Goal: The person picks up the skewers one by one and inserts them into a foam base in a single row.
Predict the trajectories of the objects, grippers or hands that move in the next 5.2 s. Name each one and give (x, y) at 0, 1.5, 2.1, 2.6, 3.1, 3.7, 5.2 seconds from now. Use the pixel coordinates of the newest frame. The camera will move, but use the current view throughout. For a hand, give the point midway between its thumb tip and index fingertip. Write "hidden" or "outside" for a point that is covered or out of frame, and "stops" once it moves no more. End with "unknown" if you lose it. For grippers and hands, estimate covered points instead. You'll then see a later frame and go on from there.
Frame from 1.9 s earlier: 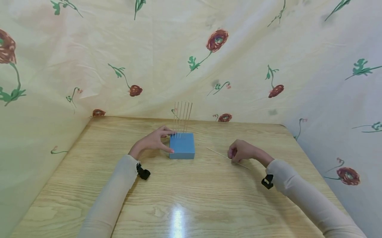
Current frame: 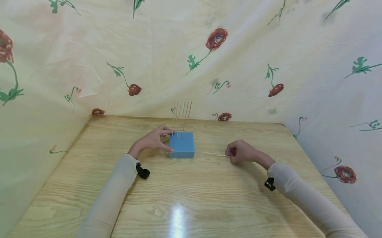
thin wooden skewer: (224, 155) (216, 125) (214, 111) (210, 107) (205, 108) (200, 111) (194, 116)
right hand: (236, 158) (224, 132) (220, 124) (214, 120) (208, 120) (202, 123) (197, 124)

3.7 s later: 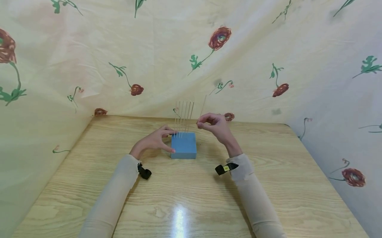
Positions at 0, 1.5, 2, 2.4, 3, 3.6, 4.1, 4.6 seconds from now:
thin wooden skewer: (202, 112) (196, 117) stops

